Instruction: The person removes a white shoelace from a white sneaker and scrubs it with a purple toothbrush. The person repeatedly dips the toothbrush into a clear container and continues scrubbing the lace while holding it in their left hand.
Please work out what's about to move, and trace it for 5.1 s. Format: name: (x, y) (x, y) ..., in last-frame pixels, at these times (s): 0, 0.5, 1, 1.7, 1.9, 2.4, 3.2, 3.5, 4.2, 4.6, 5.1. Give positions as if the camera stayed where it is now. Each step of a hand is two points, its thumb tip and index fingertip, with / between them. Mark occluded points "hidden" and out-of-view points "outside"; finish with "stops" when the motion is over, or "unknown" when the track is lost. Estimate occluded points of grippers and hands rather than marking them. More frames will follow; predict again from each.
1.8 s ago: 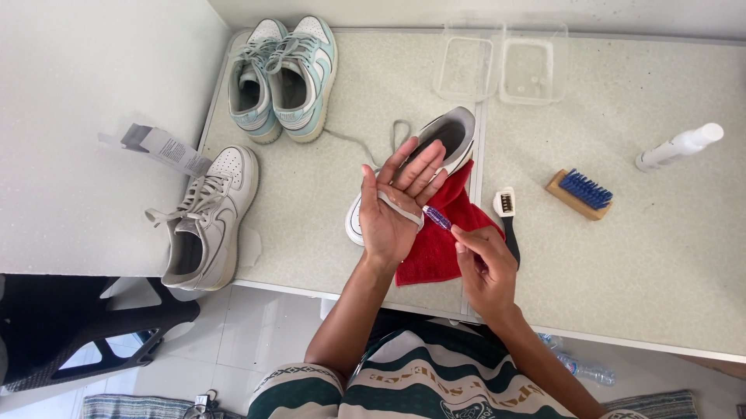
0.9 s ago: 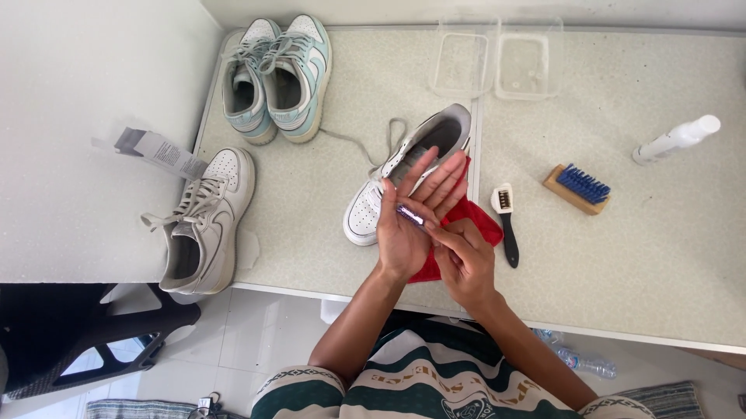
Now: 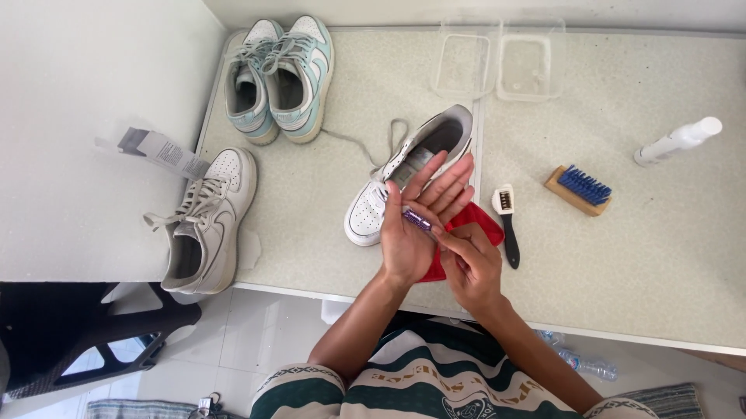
purple toothbrush: (432, 228) (430, 237) (435, 229) (436, 227) (435, 227) (466, 228) (465, 234) (464, 233) (544, 84) (538, 78) (544, 95)
off-white shoelace: (406, 212) (385, 206) (405, 212) (390, 202) (387, 202) (395, 206) (403, 212) (402, 210) (398, 217) stops
left hand: (383, 182)/(441, 151) (347, 173)/(405, 133) (376, 185)/(436, 149) (356, 162)/(408, 129) (352, 162)/(402, 129) (364, 162)/(404, 132) (380, 166)/(411, 135) (378, 166)/(410, 135) (376, 173)/(408, 145) (377, 170)/(411, 144) (381, 170)/(415, 145)
right hand: (444, 241)/(433, 230) (442, 251)/(432, 239) (443, 241)/(434, 230) (426, 236)/(424, 222) (428, 238)/(426, 234) (454, 241)/(454, 240) (457, 246)/(455, 244) (455, 243)/(453, 238) (549, 95)/(548, 86) (542, 89)/(539, 82) (547, 108)/(545, 94)

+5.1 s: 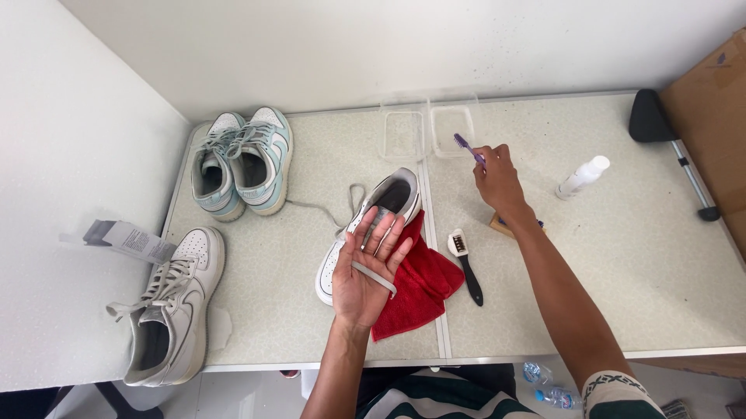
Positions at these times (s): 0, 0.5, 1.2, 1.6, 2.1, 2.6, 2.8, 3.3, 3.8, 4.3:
purple toothbrush: (476, 156) (468, 159) (474, 159) (415, 270) (391, 269) (402, 275) (398, 270) (417, 278) (408, 281) (404, 281)
off-white shoelace: (372, 274) (372, 273) (367, 265) (375, 261) (366, 261) (355, 257) (363, 258) (361, 263) (366, 268) (365, 268)
left hand: (347, 234)/(374, 209) (346, 231)/(373, 206) (342, 227)/(369, 202) (348, 224)/(379, 195) (341, 232)/(380, 197) (320, 230)/(355, 192) (335, 231)/(375, 193) (324, 234)/(359, 193) (340, 244)/(376, 204) (332, 242)/(374, 199)
right hand: (480, 166)/(476, 155) (474, 169)/(472, 161) (479, 171)/(479, 160) (423, 275)/(417, 265) (399, 278)/(390, 272) (411, 284)/(401, 279) (406, 278)/(396, 271) (423, 286)/(415, 281) (413, 290)/(409, 282) (411, 288)/(403, 283)

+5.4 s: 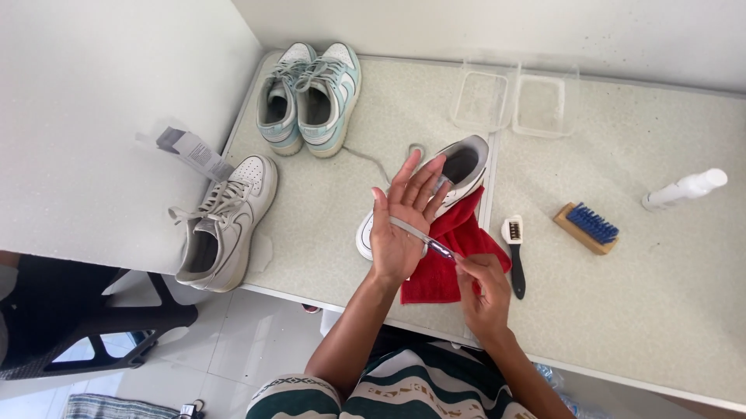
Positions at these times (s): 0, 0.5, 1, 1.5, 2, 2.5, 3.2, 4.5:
off-white shoelace: (406, 227) (422, 237) (406, 229) (408, 233) (417, 242) (408, 230) (405, 230) (398, 224)
left hand: (372, 188)/(416, 151) (399, 200)/(448, 164) (373, 191)/(416, 152) (374, 200)/(417, 159) (386, 210)/(434, 165) (372, 199)/(412, 156) (369, 200)/(411, 158) (352, 196)/(393, 146)
right hand: (458, 267)/(451, 259) (452, 260)/(446, 254) (454, 267)/(448, 263) (458, 264)/(453, 256) (458, 261)/(449, 256) (466, 262)/(465, 252) (460, 266)/(458, 255) (460, 256)/(451, 249)

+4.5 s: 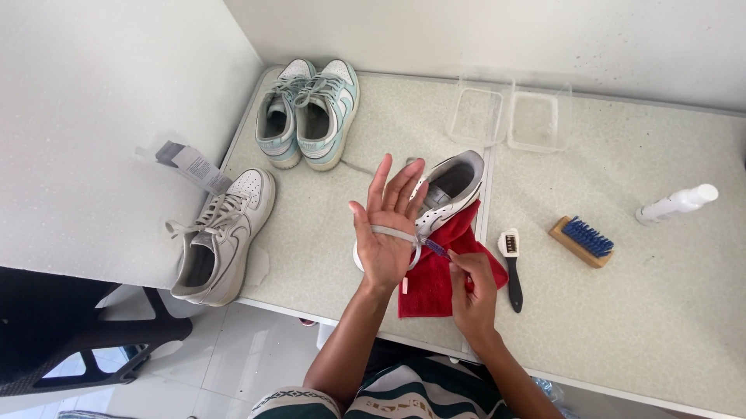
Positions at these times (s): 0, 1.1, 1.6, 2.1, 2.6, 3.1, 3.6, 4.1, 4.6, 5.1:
off-white shoelace: (393, 233) (403, 230) (415, 235) (404, 231) (423, 239) (413, 237) (413, 235) (416, 240) (405, 242) (403, 237)
left hand: (348, 204)/(388, 156) (370, 200)/(405, 158) (389, 207)/(428, 164) (371, 201)/(403, 157) (399, 212)/(422, 168) (383, 211)/(411, 164) (383, 206)/(415, 166) (385, 200)/(422, 164) (368, 215)/(407, 166) (365, 207)/(398, 159)

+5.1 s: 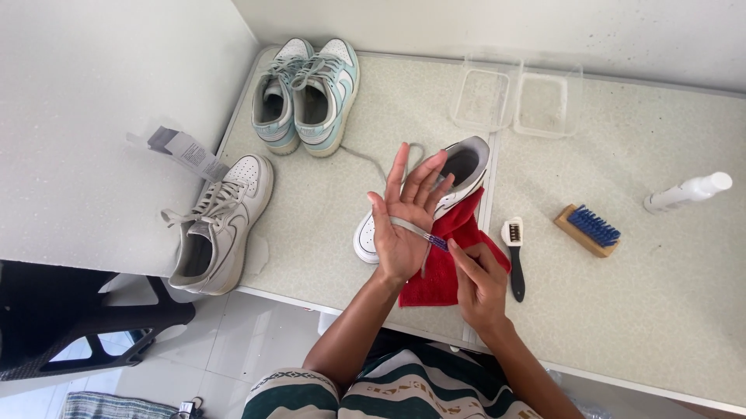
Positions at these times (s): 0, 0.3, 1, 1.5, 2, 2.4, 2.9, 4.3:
purple toothbrush: (452, 250) (450, 253) (446, 248) (514, 180) (539, 97) (540, 99) (543, 117) (521, 177)
off-white shoelace: (407, 226) (405, 224) (399, 222) (393, 229) (399, 240) (401, 241) (400, 240) (403, 215)
left hand: (367, 194)/(402, 144) (366, 192)/(401, 143) (356, 191)/(391, 139) (351, 198)/(385, 149) (361, 206)/(402, 162) (362, 207)/(404, 162) (362, 205)/(404, 160) (369, 178)/(410, 141)
right hand: (462, 259)/(448, 242) (460, 261)/(446, 244) (454, 256)/(440, 239) (516, 203)/(517, 168) (541, 108)/(537, 99) (543, 108)/(537, 100) (542, 129)/(538, 115) (524, 186)/(522, 168)

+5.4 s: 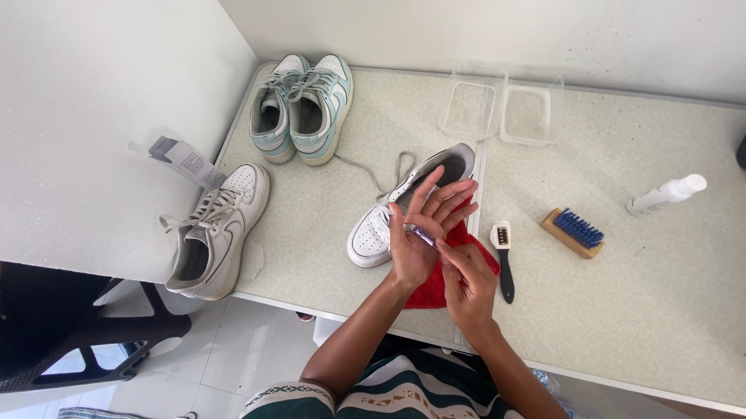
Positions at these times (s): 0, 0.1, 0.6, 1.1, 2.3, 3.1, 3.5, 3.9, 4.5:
purple toothbrush: (438, 247) (439, 246) (457, 263) (468, 260) (429, 242) (437, 253) (437, 254) (434, 249) (442, 251)
left hand: (384, 206)/(441, 166) (378, 204)/(436, 163) (373, 195)/(429, 160) (366, 189)/(420, 156) (382, 194)/(437, 163) (371, 194)/(420, 155) (367, 196)/(414, 156) (384, 205)/(431, 166) (372, 202)/(411, 157)
right hand: (444, 257)/(435, 242) (443, 254)/(434, 243) (441, 253)/(450, 240) (447, 256)/(455, 240) (440, 250)/(425, 236) (449, 258)/(434, 243) (449, 263)/(433, 250) (444, 255)/(430, 240) (454, 258)/(440, 243)

